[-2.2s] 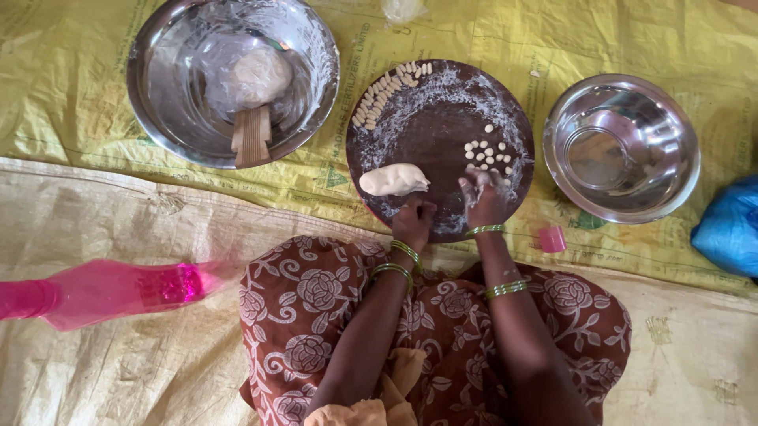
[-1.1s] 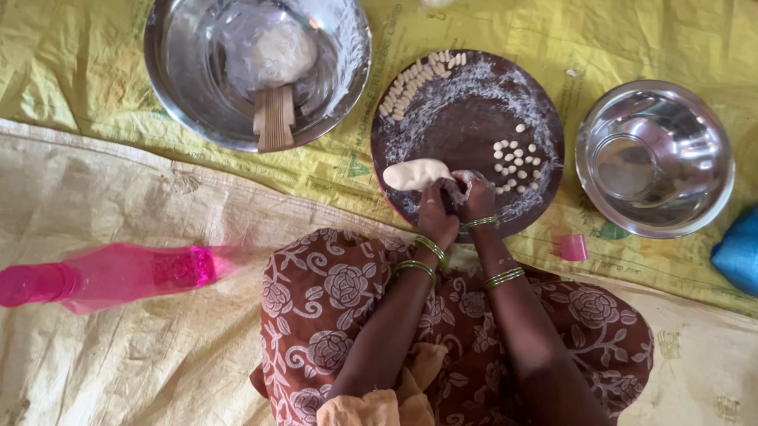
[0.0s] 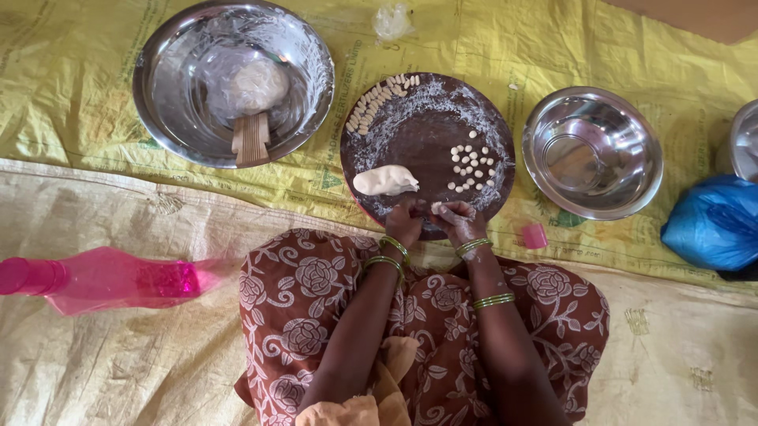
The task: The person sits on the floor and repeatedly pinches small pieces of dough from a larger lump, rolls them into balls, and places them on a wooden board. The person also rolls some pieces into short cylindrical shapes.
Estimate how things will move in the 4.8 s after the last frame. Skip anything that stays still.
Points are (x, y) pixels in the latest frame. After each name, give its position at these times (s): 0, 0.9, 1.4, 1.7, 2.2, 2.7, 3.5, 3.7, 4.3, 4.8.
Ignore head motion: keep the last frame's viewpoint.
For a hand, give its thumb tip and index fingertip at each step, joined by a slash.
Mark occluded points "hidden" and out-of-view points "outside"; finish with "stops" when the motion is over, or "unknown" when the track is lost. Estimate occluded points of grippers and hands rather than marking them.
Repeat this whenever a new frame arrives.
small white dough ball: (437, 208) (436, 209) (443, 202) (455, 206) (451, 205) (447, 205) (445, 204) (450, 203) (454, 174) hidden
left hand: (418, 219)/(420, 204) (429, 203)/(426, 205) (407, 195)/(407, 193) (410, 198)/(411, 196) (410, 198)/(411, 197) (410, 198)/(412, 197) (412, 196)/(412, 196) (412, 197)/(412, 197) (418, 200)/(414, 198) (424, 201)/(415, 202)
right hand: (443, 209)/(445, 208) (442, 208)/(446, 200) (446, 206)/(445, 193) (460, 197)/(450, 205) (450, 201)/(447, 205) (446, 206)/(447, 199) (452, 202)/(444, 199) (453, 202)/(449, 200) (456, 173)/(452, 169) (424, 210)/(419, 200)

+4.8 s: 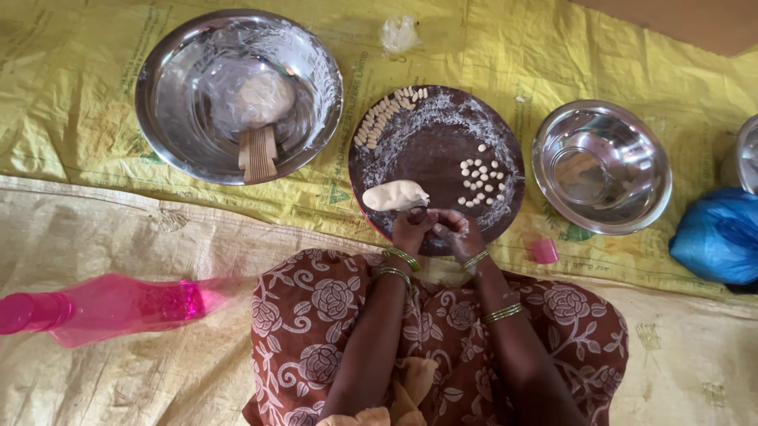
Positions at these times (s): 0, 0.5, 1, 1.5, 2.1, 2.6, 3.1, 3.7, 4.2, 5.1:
small white dough ball: hidden hidden hidden (422, 188) (434, 214) (446, 228) (451, 227) (464, 222) (458, 229) (459, 213)
left hand: (434, 216)/(425, 216) (398, 196)/(399, 198) (393, 199)/(404, 202) (401, 197)/(409, 199) (406, 198)/(410, 195) (399, 201)/(417, 202) (402, 204)/(416, 208) (404, 204)/(418, 208) (404, 204)/(419, 209) (444, 229)/(442, 213)
right hand: (436, 227)/(431, 216) (438, 238)/(439, 236) (464, 207)/(463, 202) (421, 191)/(422, 183) (430, 228)/(435, 222) (445, 229)/(448, 231) (449, 226)/(446, 220) (461, 220)/(457, 221) (456, 226)/(455, 222) (466, 217)/(460, 211)

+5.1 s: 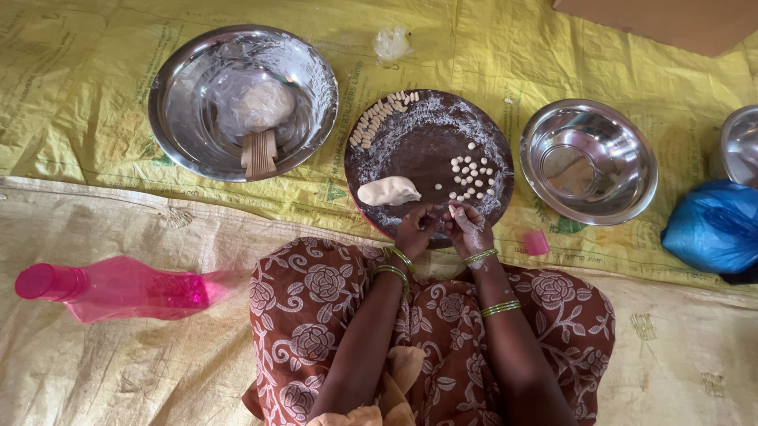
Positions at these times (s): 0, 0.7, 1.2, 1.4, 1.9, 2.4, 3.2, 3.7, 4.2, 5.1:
small white dough ball: (451, 207) (445, 213) (445, 214) (443, 213) (442, 215) (433, 223) (433, 222) (432, 224) (432, 226) (442, 215)
left hand: (438, 224)/(436, 209) (435, 215)/(434, 203) (441, 221)/(443, 207) (438, 216)/(441, 210) (436, 215)/(436, 211) (404, 200)/(402, 202) (413, 207)/(413, 201) (416, 209)/(415, 202) (417, 210)/(415, 203) (440, 219)/(429, 192)
right hand: (458, 210)/(452, 205) (454, 212)/(448, 207) (450, 215)/(445, 212) (450, 213)/(441, 218) (444, 217)/(437, 220) (440, 223)/(430, 217) (433, 223)/(426, 221) (432, 225)/(429, 223) (435, 226)/(431, 220) (449, 213)/(444, 209)

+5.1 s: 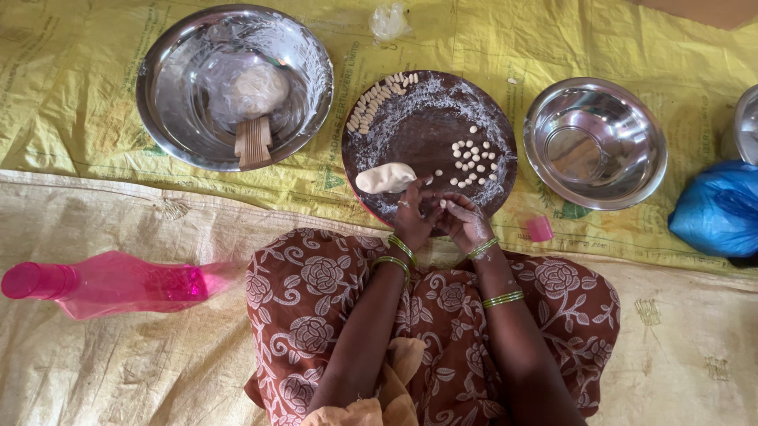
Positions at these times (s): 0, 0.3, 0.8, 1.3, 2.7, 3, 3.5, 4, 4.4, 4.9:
small white dough ball: (443, 204) (442, 201) (443, 202) (440, 198) (444, 200) (448, 200) (492, 192) (480, 192) (471, 178) hidden
left hand: (441, 208)/(430, 180) (441, 208)/(434, 198) (441, 206)/(433, 197) (441, 206)/(436, 191) (417, 195)/(412, 190) (418, 196)/(414, 194) (420, 196)/(416, 193) (420, 198)/(416, 194) (422, 199)/(421, 192) (427, 205)/(420, 204)
right hand: (450, 202)/(445, 198) (450, 202)/(443, 198) (448, 203)/(442, 205) (447, 204)/(443, 203) (447, 200)/(441, 197) (450, 198)/(454, 197) (505, 194)/(494, 193) (485, 196)/(483, 188) (474, 183)/(471, 175) (436, 212)/(432, 202)

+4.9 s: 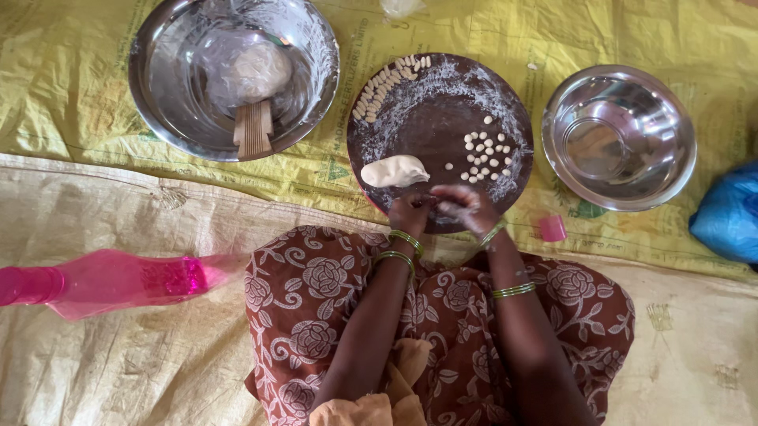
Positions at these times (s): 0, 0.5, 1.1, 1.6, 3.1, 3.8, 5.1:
small white dough piece: hidden hidden (431, 172) (442, 199) (453, 193) (439, 177) (467, 219)
left hand: (435, 201)/(428, 198) (427, 197)/(426, 195) (409, 180)/(414, 182) (411, 179)/(413, 178) (413, 185)/(421, 199) (407, 185)/(414, 198) (413, 186)/(419, 196)
right hand: (444, 209)/(440, 198) (449, 182)/(448, 178) (429, 173)/(431, 169) (442, 201)/(441, 198) (449, 197)/(450, 188) (434, 175)/(441, 168) (452, 214)/(464, 217)

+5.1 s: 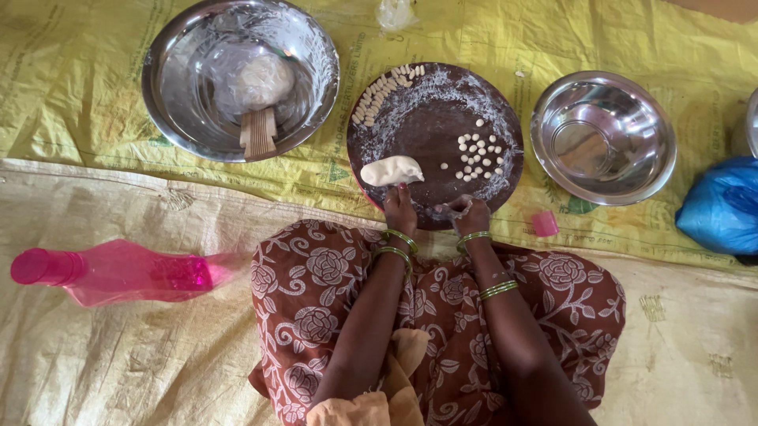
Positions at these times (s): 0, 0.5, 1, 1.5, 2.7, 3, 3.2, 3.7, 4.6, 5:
small white dough piece: (452, 212) (463, 202) (467, 196) (451, 196) (455, 193) (452, 195) hidden hidden (456, 205) (456, 213)
left hand: (402, 183)/(408, 194) (400, 183)/(403, 190) (404, 185)/(407, 196) (407, 185)/(408, 193) (408, 185)/(408, 195) (408, 183)/(410, 193) (380, 183)/(413, 182) (384, 181)/(415, 169) (374, 188)/(395, 172) (453, 236)/(446, 240)
right hand: (439, 208)/(450, 210) (461, 199)/(456, 192) (467, 190)/(460, 200) (459, 192)/(447, 190) (457, 194)/(451, 189) (456, 192)/(449, 186) (429, 208)/(400, 201) (409, 215)/(410, 181) (461, 199)/(444, 205) (456, 208)/(455, 202)

